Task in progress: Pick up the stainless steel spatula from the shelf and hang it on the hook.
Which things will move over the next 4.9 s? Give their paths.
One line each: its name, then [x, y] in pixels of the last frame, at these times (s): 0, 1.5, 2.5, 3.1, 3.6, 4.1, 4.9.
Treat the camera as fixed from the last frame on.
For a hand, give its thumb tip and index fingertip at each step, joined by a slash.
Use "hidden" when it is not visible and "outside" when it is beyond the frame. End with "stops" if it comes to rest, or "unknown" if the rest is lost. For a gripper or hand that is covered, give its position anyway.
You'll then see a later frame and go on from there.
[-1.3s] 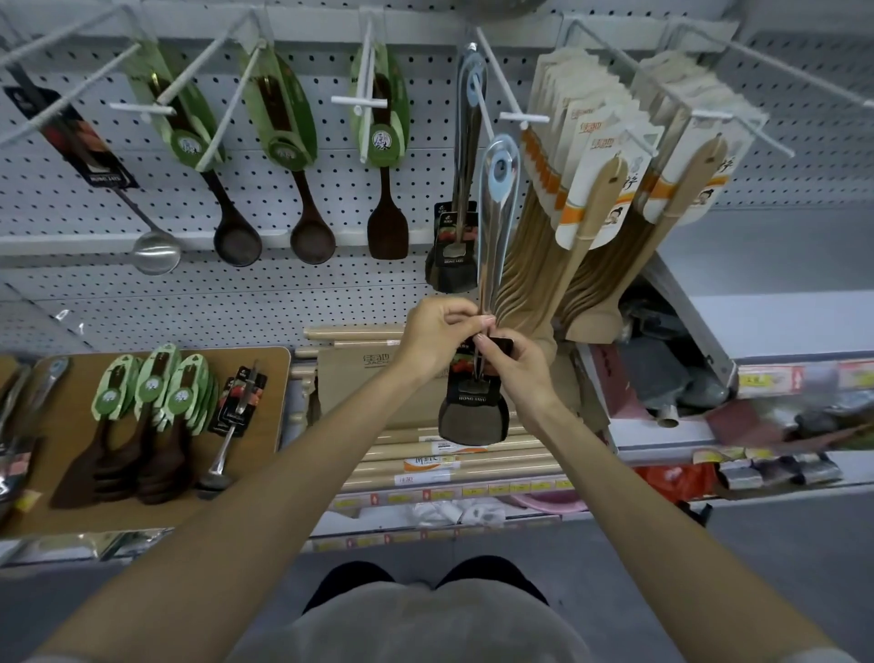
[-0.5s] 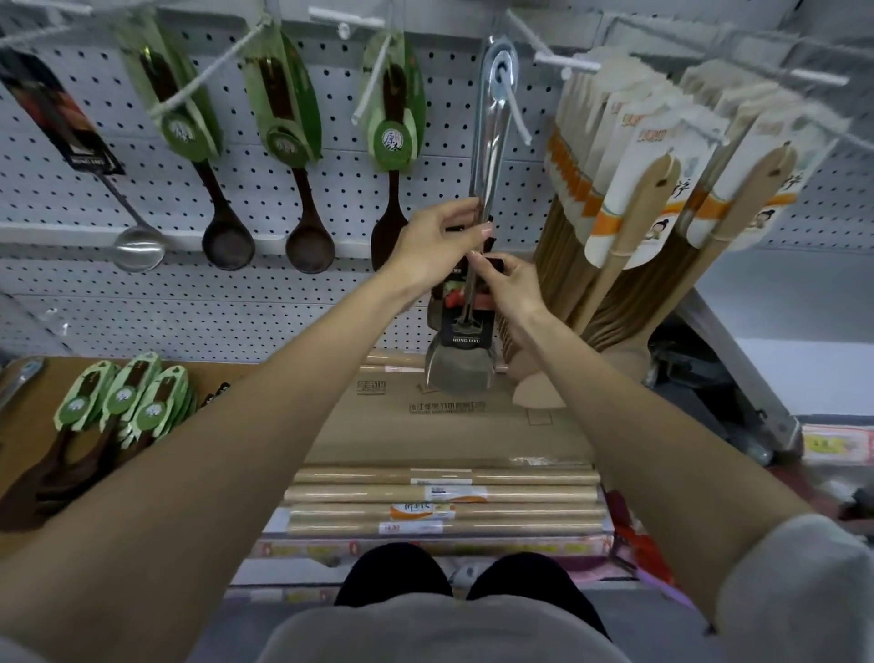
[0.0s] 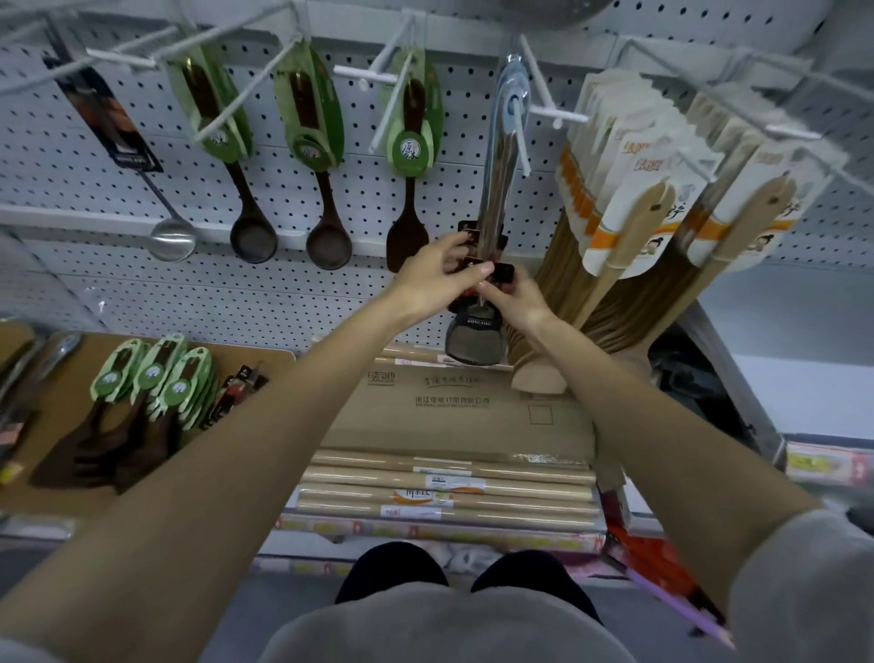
stainless steel spatula: [25, 396] [25, 396] [25, 396] outside outside outside outside
left hand: [493, 266]/[468, 234] outside outside outside outside outside outside
right hand: [476, 285]/[491, 270] outside outside outside outside outside outside

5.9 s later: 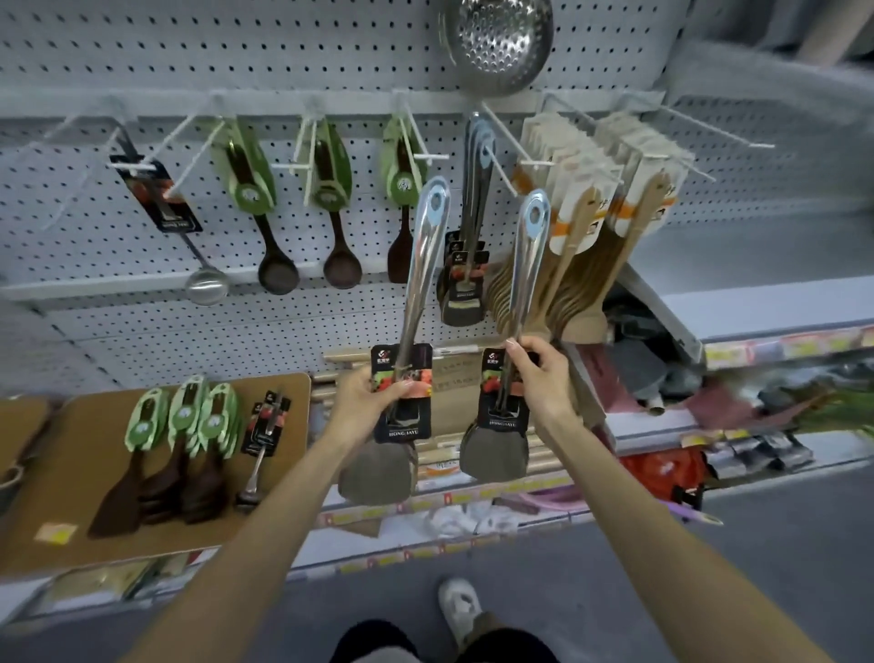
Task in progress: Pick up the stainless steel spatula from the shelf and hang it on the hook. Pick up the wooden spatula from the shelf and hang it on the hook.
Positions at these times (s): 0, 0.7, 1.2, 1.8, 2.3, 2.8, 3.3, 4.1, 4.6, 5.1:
stainless steel spatula: [513, 342] [507, 291] [488, 261] [485, 249] [498, 221] [498, 221] hidden hidden hidden hidden
stainless steel spatula: [406, 349] [417, 344] [408, 334] [403, 348] [443, 351] [476, 327] [483, 312] [476, 262] [485, 255] [497, 259]
left hand: [419, 387]/[412, 376] [431, 367]/[431, 359] [426, 355]/[423, 349] [424, 368]/[417, 365] [459, 376]/[456, 368] [486, 365]/[491, 353] [498, 347]/[502, 337] [469, 343]/[432, 307] [419, 373]/[388, 336] [189, 472]/[169, 430]
right hand: [507, 341]/[502, 352] [500, 306]/[497, 314] [483, 267]/[480, 273] [481, 272]/[483, 267] [485, 303]/[473, 292] [498, 290]/[498, 281] [503, 274]/[501, 267] [482, 256]/[484, 253] [486, 259]/[489, 253] [297, 401]/[316, 364]

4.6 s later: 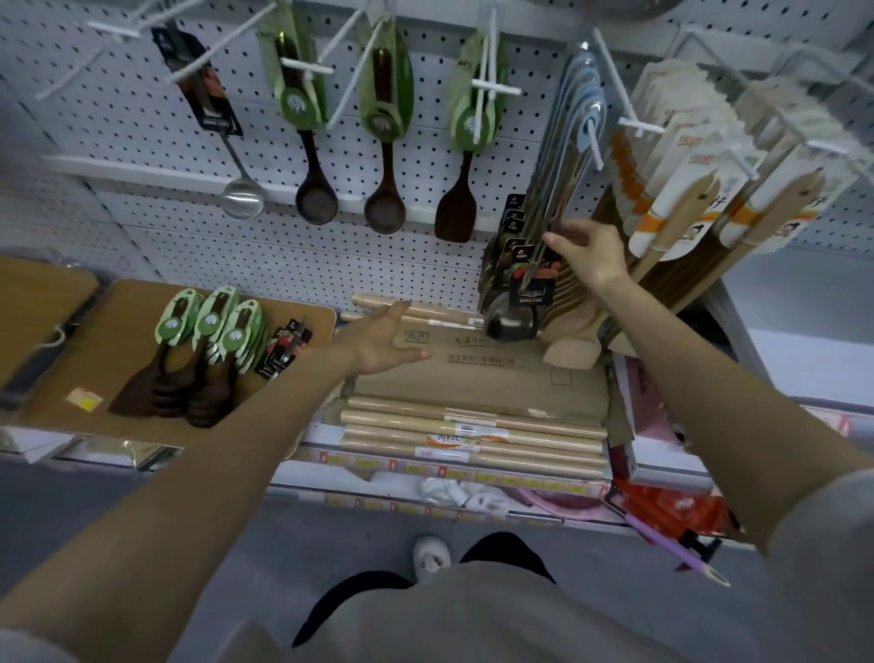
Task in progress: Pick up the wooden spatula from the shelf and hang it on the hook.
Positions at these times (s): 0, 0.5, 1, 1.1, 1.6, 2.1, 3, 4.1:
stainless steel spatula: [549, 230] [566, 224] stops
dark wooden spatula with green card: [160, 351] [160, 351] [160, 351] [160, 351] [160, 351] [160, 351] [129, 341] outside
dark wooden spatula with green card: hidden hidden hidden hidden hidden [144, 351] [136, 345] outside
left hand: [431, 350]/[410, 299] [166, 394]/[159, 344] outside [3, 444]/outside [27, 471]/[19, 449] [76, 435]/[77, 414] [95, 392]/[101, 394] outside
right hand: [544, 238]/[552, 230] [289, 349]/[321, 313] [129, 389]/[163, 345] [134, 393]/[167, 356] [126, 447]/[159, 425] [112, 423]/[147, 405] [121, 402]/[142, 397] outside

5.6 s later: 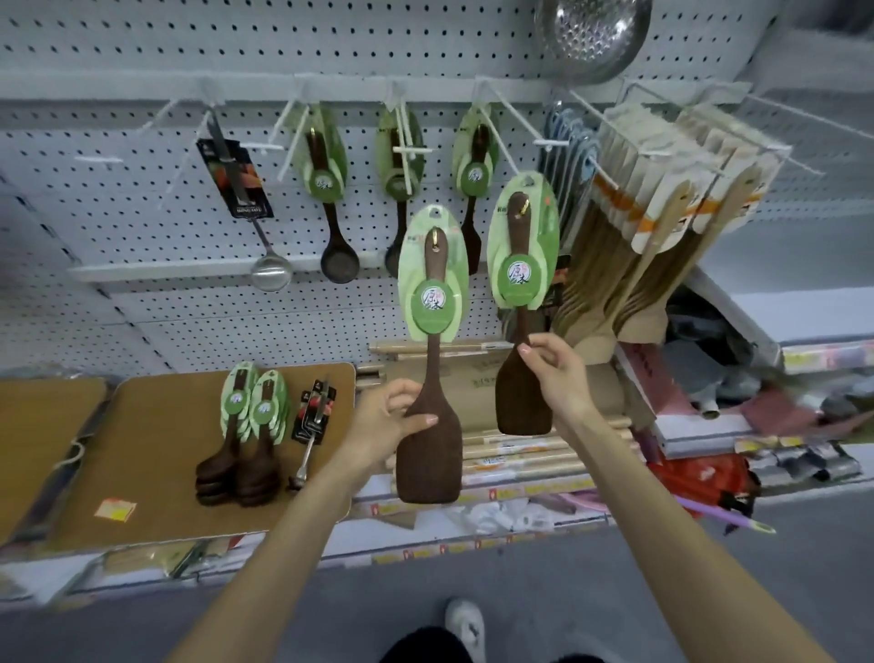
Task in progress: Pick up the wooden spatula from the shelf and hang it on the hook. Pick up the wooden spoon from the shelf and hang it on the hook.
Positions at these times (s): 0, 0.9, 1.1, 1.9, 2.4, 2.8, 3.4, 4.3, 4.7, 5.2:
dark wooden spatula with green card: [522, 308] [482, 226] [474, 199] [474, 199] [474, 199] [474, 199] [474, 199] [474, 199] hidden hidden
dark wooden spatula with green card: [433, 355] [398, 357] [396, 361] [486, 321] [509, 303] [499, 259] [486, 233] [476, 221] stops
left hand: [434, 421]/[432, 400] [413, 416]/[405, 405] [413, 416]/[405, 406] [489, 394]/[483, 384] [515, 371]/[511, 364] [504, 320]/[503, 311] [476, 297]/[459, 290] [335, 359]/[318, 328] [161, 435]/[159, 410] [171, 475]/[169, 453]
right hand: [520, 347]/[521, 345] [480, 263]/[481, 262] [481, 275]/[481, 272] [489, 327]/[486, 312] [512, 297]/[505, 286] [496, 254]/[497, 251] [483, 233]/[485, 232] [390, 309]/[400, 271] [273, 410]/[289, 369] [255, 477]/[283, 447]

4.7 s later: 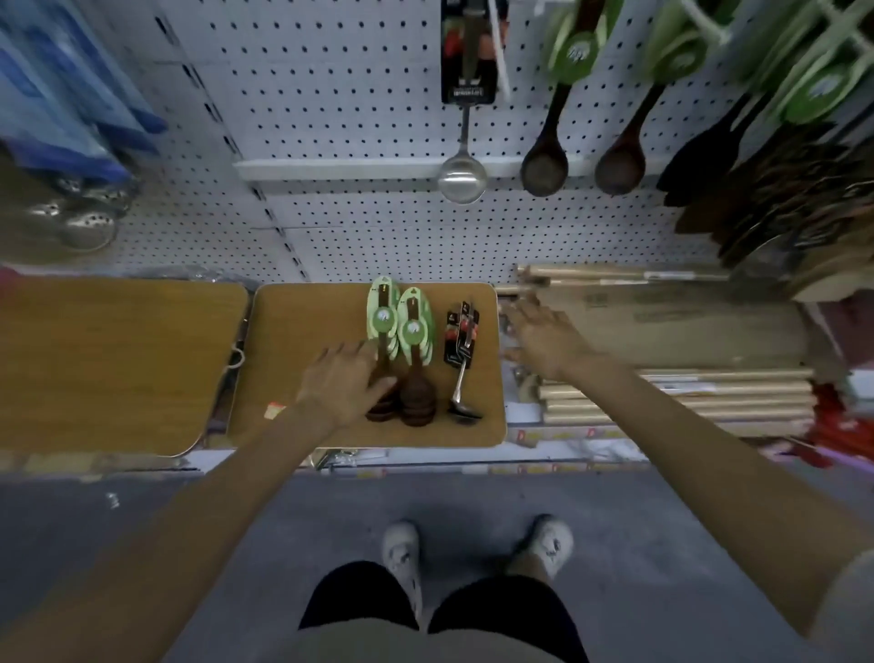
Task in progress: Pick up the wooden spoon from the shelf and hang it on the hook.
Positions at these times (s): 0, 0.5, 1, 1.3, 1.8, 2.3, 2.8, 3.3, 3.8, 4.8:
dark wooden spoon with green card: [415, 353] [415, 353] [415, 353] [412, 347] [410, 347] [406, 331] [450, 348] [689, 390] [819, 279] [791, 265]
dark wooden spoon with green card: [384, 342] [384, 342] [384, 342] [381, 333] [384, 333] [380, 317] [403, 333] [583, 370] [667, 304] [646, 242]
left hand: [395, 372]/[378, 342] [355, 397]/[344, 373] [375, 388]/[357, 372] [379, 387]/[375, 385] [376, 382]/[374, 380] [364, 375]/[368, 377] [411, 437]/[405, 394] [646, 522]/[616, 460] [732, 484]/[700, 431] [679, 394]/[652, 349]
right hand: [495, 350]/[501, 302] [432, 405]/[449, 374] [405, 402]/[420, 385] [404, 402]/[419, 381] [403, 401]/[418, 381] [403, 392]/[415, 370] [463, 438]/[468, 401] [742, 503]/[722, 460] [871, 403]/[841, 379] [796, 382]/[768, 356]

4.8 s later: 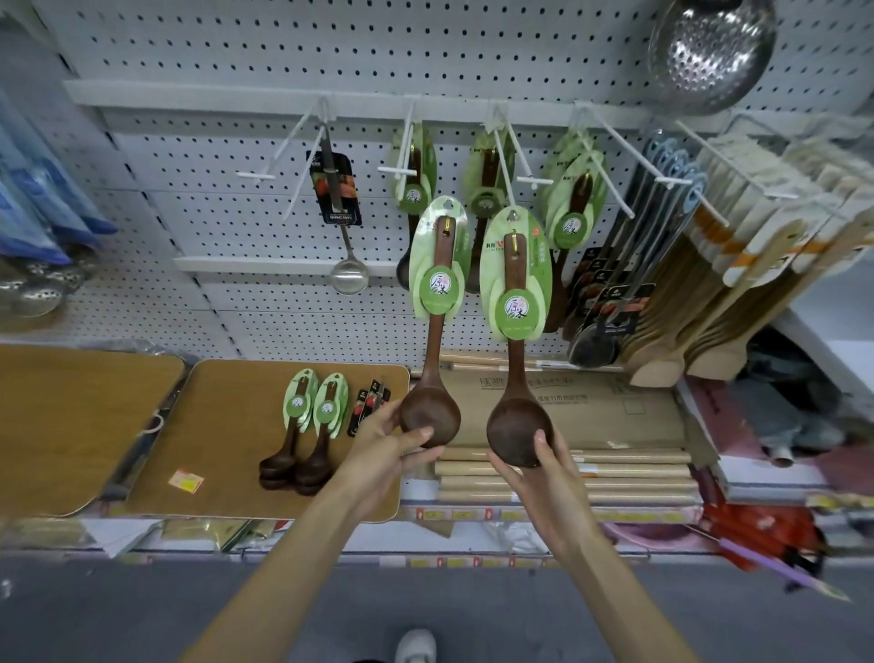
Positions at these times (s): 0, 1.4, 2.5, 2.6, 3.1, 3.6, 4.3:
dark wooden spoon with green card: [516, 338] [485, 232] [479, 219] stops
dark wooden spoon with green card: [437, 321] [395, 333] [403, 342] [401, 341] [399, 341] [405, 308] [404, 234]
left hand: [434, 433]/[427, 400] [390, 434]/[383, 400] [402, 467]/[396, 423] [404, 469]/[398, 422] [410, 472]/[402, 419] [407, 430]/[398, 389] [392, 328]/[396, 325]
right hand: [534, 429]/[523, 410] [486, 320]/[477, 321] [398, 365]/[390, 358] [401, 360]/[389, 359] [402, 362]/[388, 359] [406, 327]/[395, 332] [417, 323]/[414, 323]

